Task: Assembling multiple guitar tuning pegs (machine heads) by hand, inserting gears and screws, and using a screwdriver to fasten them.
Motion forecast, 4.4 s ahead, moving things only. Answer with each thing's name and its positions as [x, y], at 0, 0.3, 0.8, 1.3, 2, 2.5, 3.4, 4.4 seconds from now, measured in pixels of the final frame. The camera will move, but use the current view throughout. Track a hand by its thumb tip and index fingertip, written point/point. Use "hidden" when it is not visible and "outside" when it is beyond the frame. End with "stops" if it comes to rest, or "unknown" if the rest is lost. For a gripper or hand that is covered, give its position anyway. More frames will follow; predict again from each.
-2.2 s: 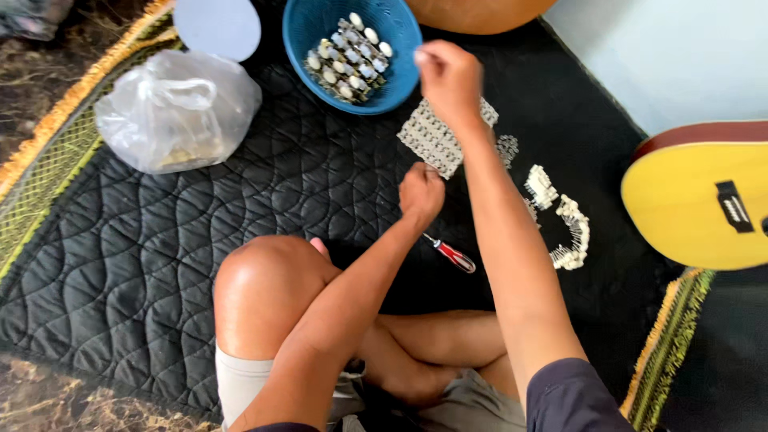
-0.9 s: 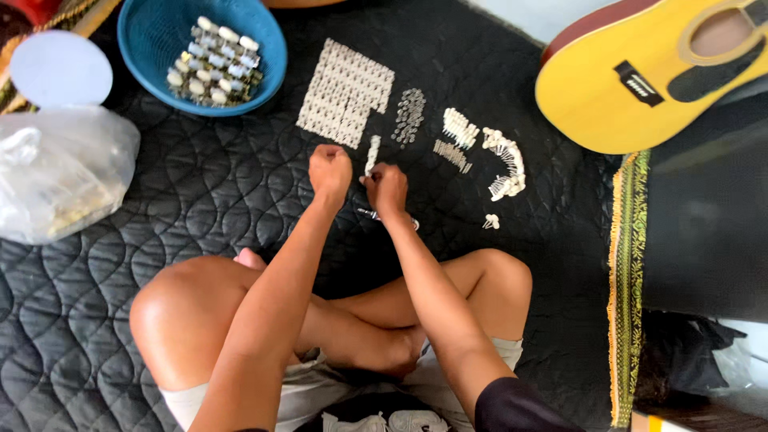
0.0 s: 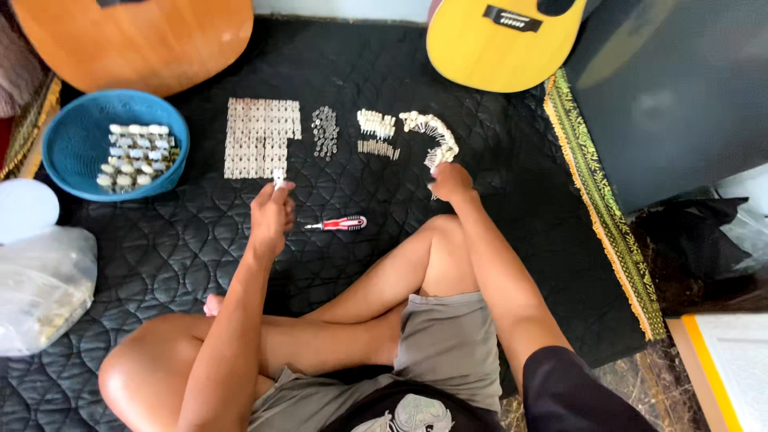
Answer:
metal tuner base plate: [280, 180] [279, 184] [270, 185] [277, 193] [303, 192] stops
tuning key with white button: hidden hidden [436, 188] [405, 180] [323, 181] [319, 168] [316, 175] [311, 191]
left hand: [284, 186]/[293, 187] [280, 187]/[293, 187] [272, 193]/[281, 187] [279, 198]/[289, 194] [305, 199]/[316, 201] [301, 189]/[314, 193] [300, 189]/[315, 194] [302, 187]/[313, 209]
right hand: [429, 184]/[435, 175] [439, 184]/[441, 174] [438, 189]/[437, 185] [405, 180]/[406, 171] [328, 185]/[324, 176] [323, 171]/[322, 163] [317, 177]/[314, 171] [313, 190]/[312, 195]

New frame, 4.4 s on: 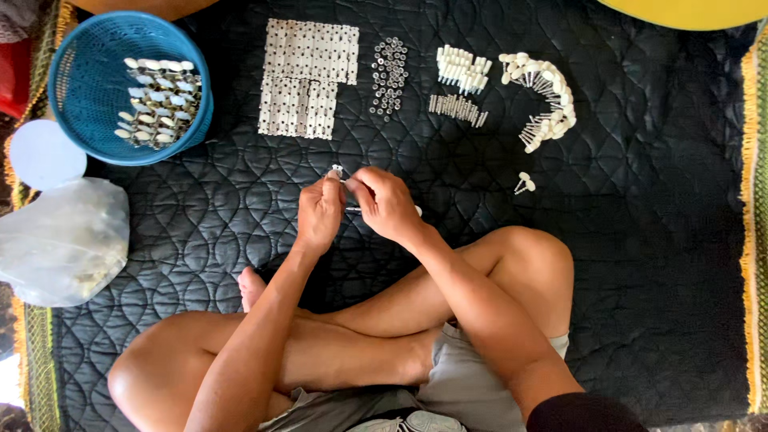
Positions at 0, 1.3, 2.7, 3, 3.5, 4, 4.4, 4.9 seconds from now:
metal tuner base plate: [337, 173] [339, 171] [356, 178] [361, 185] [362, 184] [365, 186] [354, 178] [352, 179]
tuning key with white button: [346, 181] [351, 178] [366, 186] [372, 194] [372, 192] [374, 195] [365, 185] [363, 185]
left hand: [335, 174]/[347, 203] [332, 170]/[353, 193] [356, 187]/[368, 193] [357, 195]/[366, 192] [360, 195]/[373, 186] [363, 197]/[378, 184] [351, 189]/[364, 173] [348, 187]/[362, 175]
right hand: [348, 182]/[346, 186] [492, 114]/[490, 99] [404, 172]/[399, 160] [371, 183]/[368, 175] [369, 184]/[362, 173] [398, 174]/[392, 153] [495, 138]/[492, 135] [398, 133]/[388, 116]

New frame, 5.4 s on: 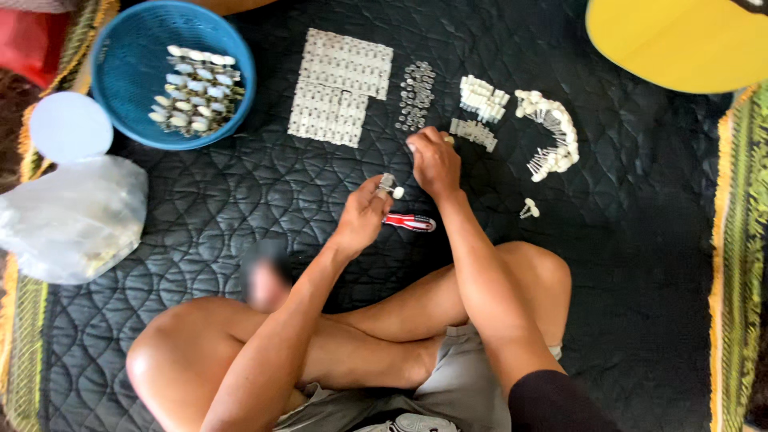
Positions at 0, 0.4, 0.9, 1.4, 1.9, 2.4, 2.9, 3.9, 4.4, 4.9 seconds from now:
red, white and blue screwdriver: [407, 221] [407, 221] [407, 221] [407, 221] [407, 221] [407, 221] [407, 221] [407, 221] [407, 221] [412, 190]
metal tuner base plate: [385, 185] [382, 181] [365, 174] [364, 178] [365, 179] [365, 179] [366, 182] [369, 182] [360, 174] [354, 172]
tuning key with white button: [395, 192] [391, 188] [374, 181] [373, 184] [373, 187] [374, 186] [374, 189] [372, 184] [371, 181] [364, 178]
small metal gear: [412, 146] [410, 154] [395, 155] [368, 174] [367, 176] [367, 180] [367, 186] [368, 186] [359, 181] [353, 178]
left hand: [383, 192]/[394, 179] [375, 190]/[383, 174] [362, 185]/[365, 168] [360, 188]/[364, 170] [361, 188]/[363, 170] [363, 188]/[361, 168] [362, 192]/[364, 169] [364, 189]/[375, 180] [356, 185]/[368, 173] [349, 182]/[355, 168]
right hand: [414, 149]/[408, 146] [410, 158]/[409, 151] [397, 159]/[394, 152] [372, 175]/[368, 172] [372, 177]/[369, 173] [372, 178]/[367, 175] [371, 178]/[363, 178] [372, 178]/[369, 176] [393, 194]/[396, 193] [413, 203]/[412, 186]

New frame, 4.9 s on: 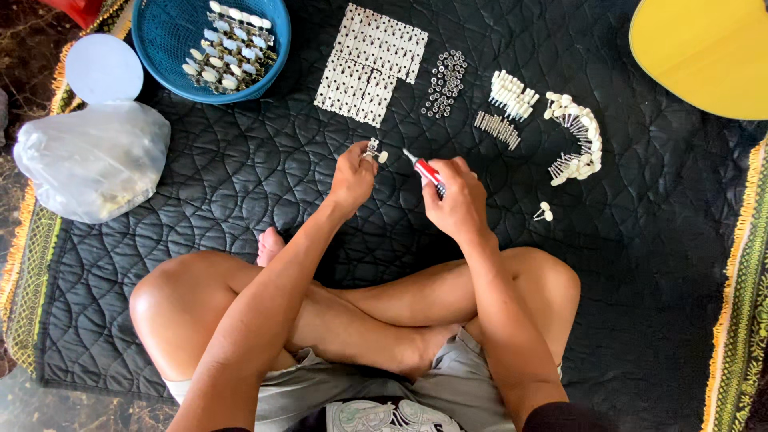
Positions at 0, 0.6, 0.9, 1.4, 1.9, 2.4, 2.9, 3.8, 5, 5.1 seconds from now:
red, white and blue screwdriver: [427, 173] [406, 172] [405, 171] [407, 171] [405, 172] [406, 171] stops
right hand: [427, 183]/[429, 166] [405, 181]/[407, 166] [404, 181]/[408, 165] [404, 181]/[410, 166] [403, 182]/[409, 166] [405, 182]/[410, 167] [409, 176]/[414, 163] stops

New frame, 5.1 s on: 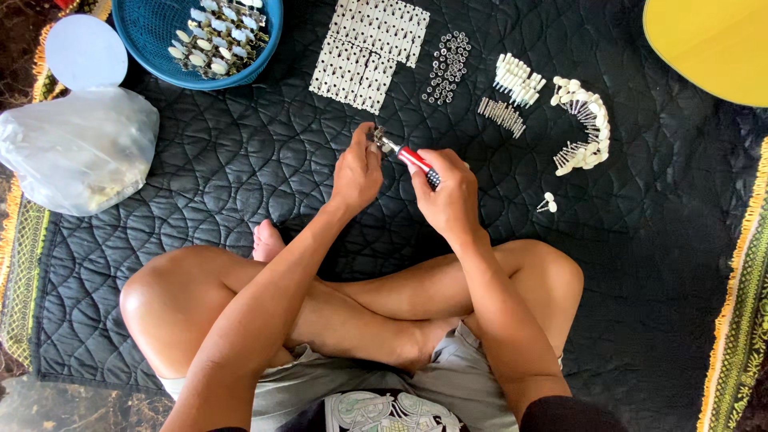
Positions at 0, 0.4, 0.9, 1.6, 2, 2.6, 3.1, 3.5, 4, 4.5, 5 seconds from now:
left hand: [369, 148]/[371, 125] [367, 148]/[358, 119] [363, 143]/[354, 110] stops
right hand: [414, 165]/[417, 153] [413, 162]/[416, 149] [419, 160]/[414, 156] [433, 152]/[426, 150] [433, 149]/[423, 150] [432, 149]/[425, 150] [421, 163]/[436, 140] [422, 161]/[432, 147] [431, 151]/[422, 152] [417, 166]/[426, 148] [432, 153]/[424, 155]

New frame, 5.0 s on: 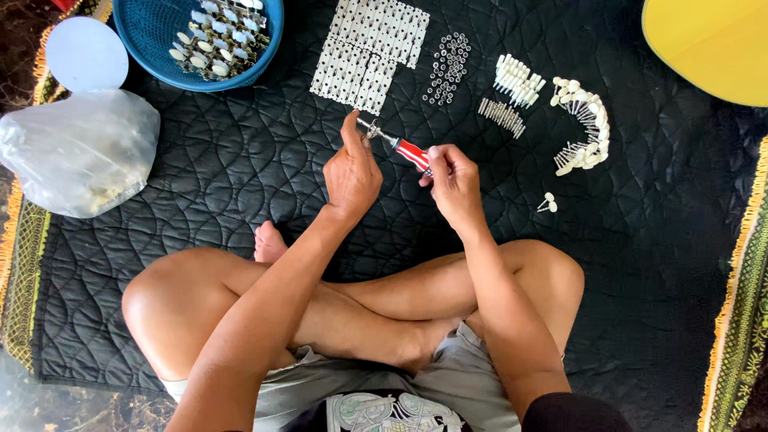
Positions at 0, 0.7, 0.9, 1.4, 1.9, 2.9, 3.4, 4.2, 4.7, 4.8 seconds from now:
left hand: [365, 143]/[354, 109] [365, 141]/[353, 108] [364, 142]/[350, 109] [365, 142]/[352, 109] [364, 143]/[349, 108] [361, 143]/[366, 116] stops
right hand: [433, 153]/[425, 155] [432, 155]/[425, 155] [419, 167]/[431, 147] [424, 157]/[422, 152] [429, 155]/[417, 150] [421, 157]/[418, 150] [424, 160]/[418, 144] [410, 171]/[425, 146] [414, 163]/[420, 147] [416, 162]/[417, 150]

